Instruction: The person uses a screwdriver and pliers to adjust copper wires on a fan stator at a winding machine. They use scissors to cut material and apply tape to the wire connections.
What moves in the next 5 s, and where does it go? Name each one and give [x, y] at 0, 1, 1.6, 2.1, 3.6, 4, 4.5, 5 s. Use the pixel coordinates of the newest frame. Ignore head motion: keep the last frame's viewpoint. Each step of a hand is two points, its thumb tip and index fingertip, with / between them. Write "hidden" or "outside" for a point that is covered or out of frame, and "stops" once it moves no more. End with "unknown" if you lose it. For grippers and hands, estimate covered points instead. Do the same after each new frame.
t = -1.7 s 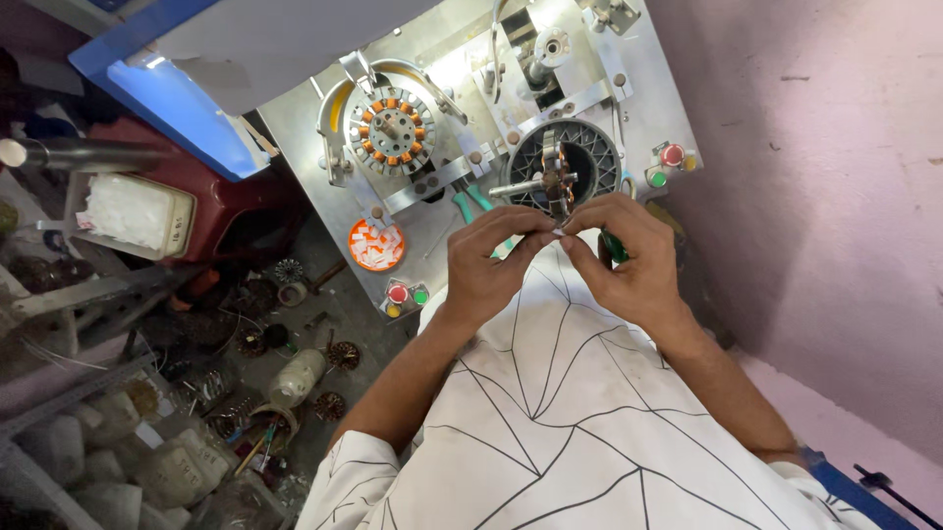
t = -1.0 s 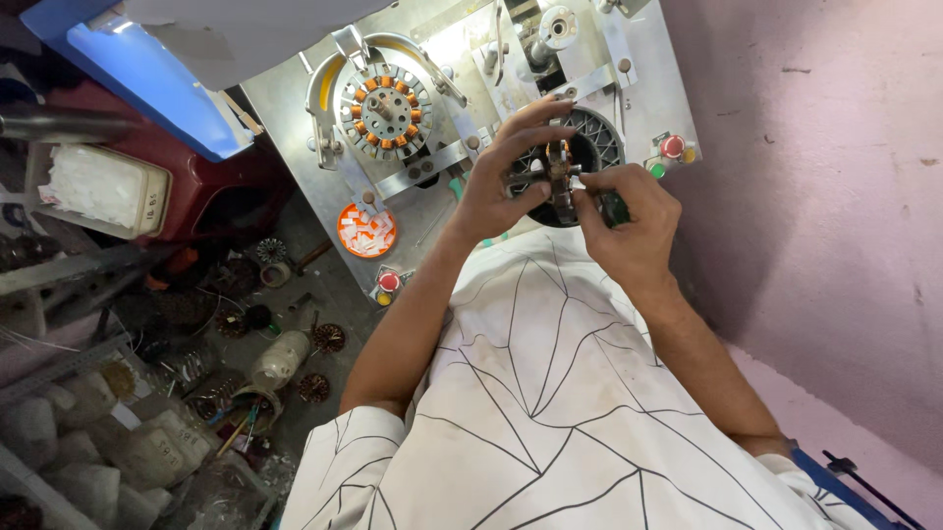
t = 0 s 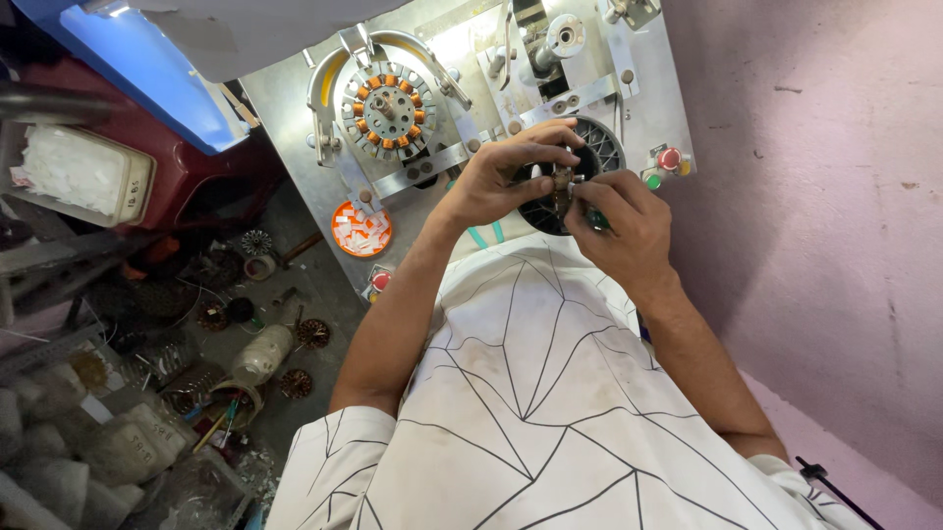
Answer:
copper-wound fan stator with shaft: [563, 184] [550, 204] [546, 171] [473, 178] [511, 163] [533, 176] [516, 175] [501, 169]
green-handled screwdriver: [597, 218] [609, 173] [634, 117] [568, 137] stops
left hand: [556, 191]/[572, 164] [548, 208]/[562, 169] [523, 187]/[522, 139] [460, 177]/[450, 169] [519, 187]/[497, 155] [477, 175]/[479, 171] [512, 190]/[506, 188] [496, 145]/[468, 133]
right hand: [574, 197]/[579, 188] [575, 194]/[580, 174] [635, 121]/[646, 88] [558, 156]/[561, 144] [553, 196]/[556, 134] [574, 210]/[569, 154] [551, 208]/[552, 152] [519, 206]/[521, 151]

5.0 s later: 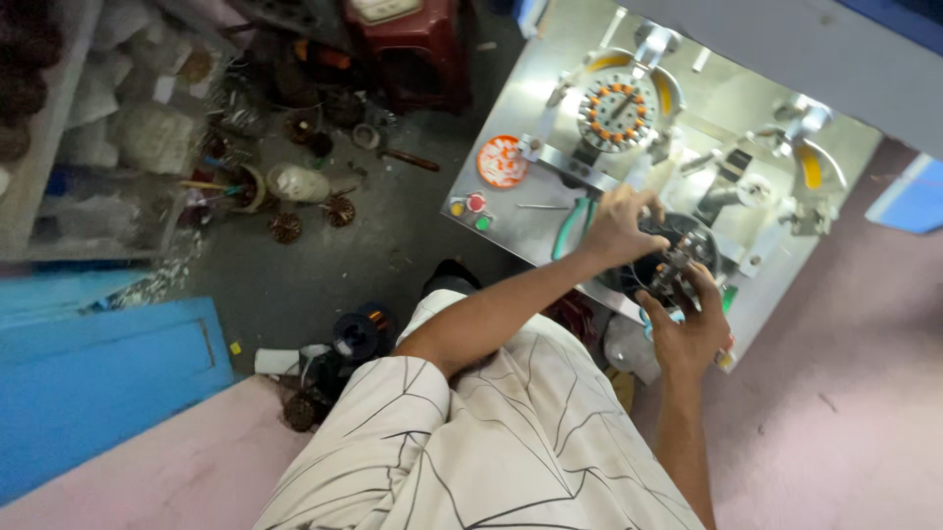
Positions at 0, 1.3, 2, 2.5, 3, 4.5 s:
copper-wound fan stator with shaft: [678, 262] [554, 82] [672, 263] [674, 258] [663, 265] [662, 264]
left hand: [662, 245]/[655, 219] [309, 175]/[305, 165] [624, 259]/[641, 231] [641, 257]/[653, 241] [603, 251]/[623, 239] [631, 293]/[644, 294]
right hand: [639, 294]/[685, 267] [362, 99]/[370, 76] [661, 284]/[673, 279] [655, 271]/[671, 268] [628, 266]/[649, 282] [633, 287]/[644, 275]

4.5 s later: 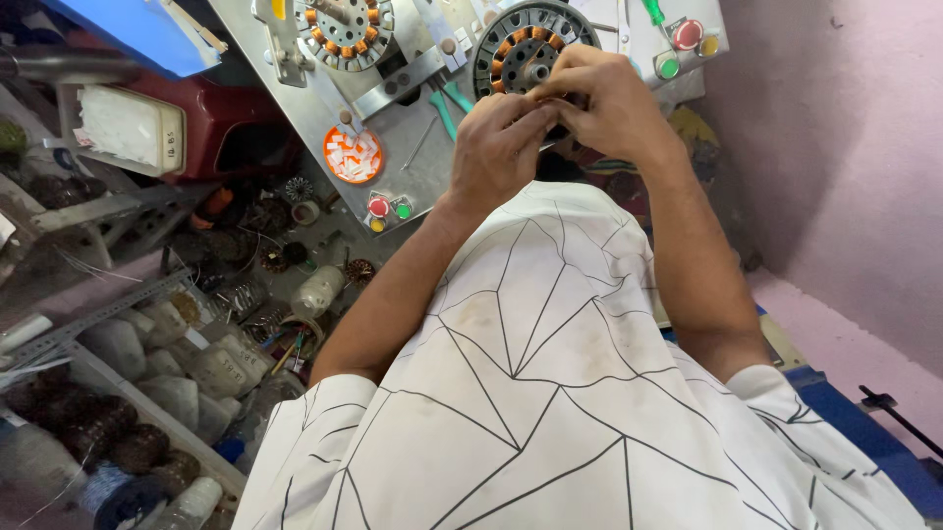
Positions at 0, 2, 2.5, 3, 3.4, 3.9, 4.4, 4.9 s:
copper-wound fan stator with shaft: [532, 65] [547, 52] stops
right hand: [549, 107]/[541, 87] [585, 99]/[590, 98] [589, 107]/[593, 107] [643, 105]/[666, 63] [594, 83]/[599, 68] [597, 92]/[604, 88] [548, 130]/[558, 125] [594, 80]/[604, 64]

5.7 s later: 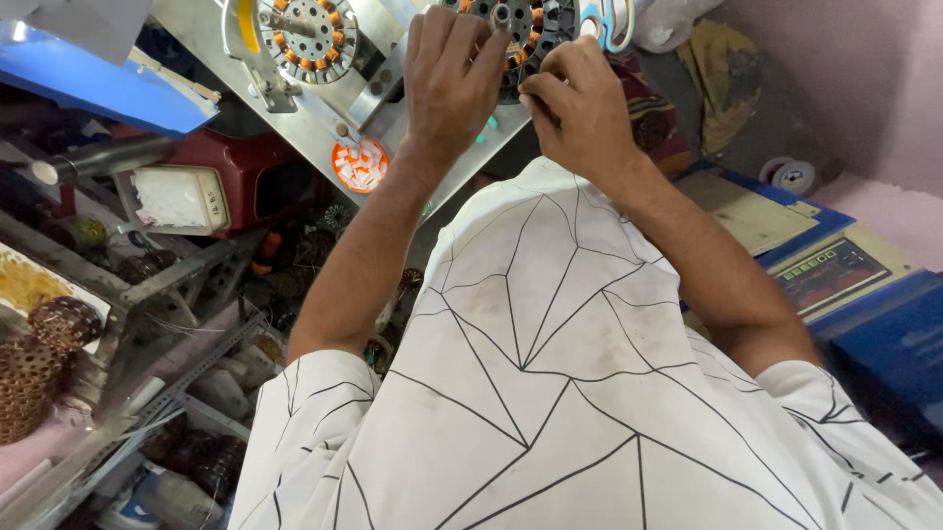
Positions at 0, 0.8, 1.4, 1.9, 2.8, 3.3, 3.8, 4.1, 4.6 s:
left hand: [504, 41]/[507, 26] [536, 92]/[542, 82] [515, 41]/[522, 26] [541, 91]/[537, 65] [543, 52]/[540, 48] [542, 34]/[544, 9] [538, 79]/[529, 67] [511, 62]/[511, 49] [485, 56]/[475, 43]
right hand: [529, 94]/[534, 88] [524, 58]/[522, 40] [553, 89]/[551, 86] [534, 46]/[533, 23] [577, 36]/[582, 28] [550, 81]/[553, 63] [540, 33]/[545, 21] [580, 68]/[589, 67] [591, 25]/[593, 10]

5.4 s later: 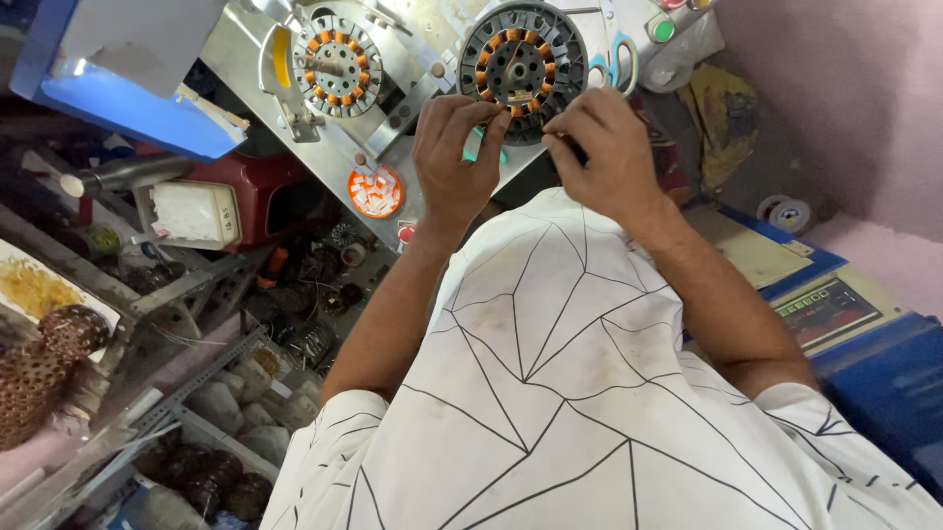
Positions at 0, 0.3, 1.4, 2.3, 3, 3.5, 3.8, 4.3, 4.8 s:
copper-wound fan stator with shaft: [516, 71] [516, 71] [516, 71] [516, 71] [516, 71] [516, 71] [516, 71] [516, 71] [503, 102]
blue-handled scissors: [613, 62] [613, 62] [618, 14] [611, 181] [655, 147] [667, 115] [675, 94] outside outside
left hand: [508, 114]/[495, 109] [557, 99]/[518, 107] [520, 107]/[514, 108] [507, 100]/[503, 104] [454, 35]/[444, 31] unknown
right hand: [550, 138]/[557, 131] [556, 150]/[555, 137] [602, 52]/[627, 32] [624, 212]/[607, 225] [649, 187]/[644, 172] [654, 38]/[674, 27] [641, 16]/outside outside outside

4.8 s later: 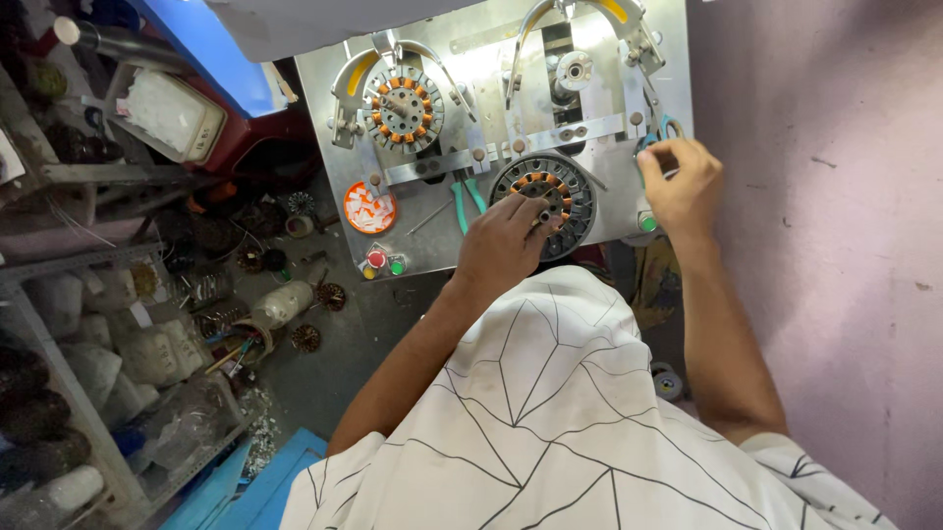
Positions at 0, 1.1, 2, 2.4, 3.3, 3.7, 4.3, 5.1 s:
copper-wound fan stator with shaft: [539, 205] [573, 211] [568, 196] [481, 225] hidden hidden hidden hidden
bunch of white insulation pieces: hidden hidden hidden hidden hidden hidden [156, 144] [137, 144]
left hand: [557, 220]/[546, 203] [542, 238]/[539, 227] [465, 205]/[465, 200] [372, 301]/[373, 298] [244, 389]/[247, 386] unknown
right hand: [641, 158]/[647, 156] [563, 254]/[579, 212] [558, 244]/[568, 191] [481, 250]/[504, 200] [145, 199]/[139, 182] [127, 147]/[101, 123] [133, 136]/[128, 136] [118, 126]/[133, 145]

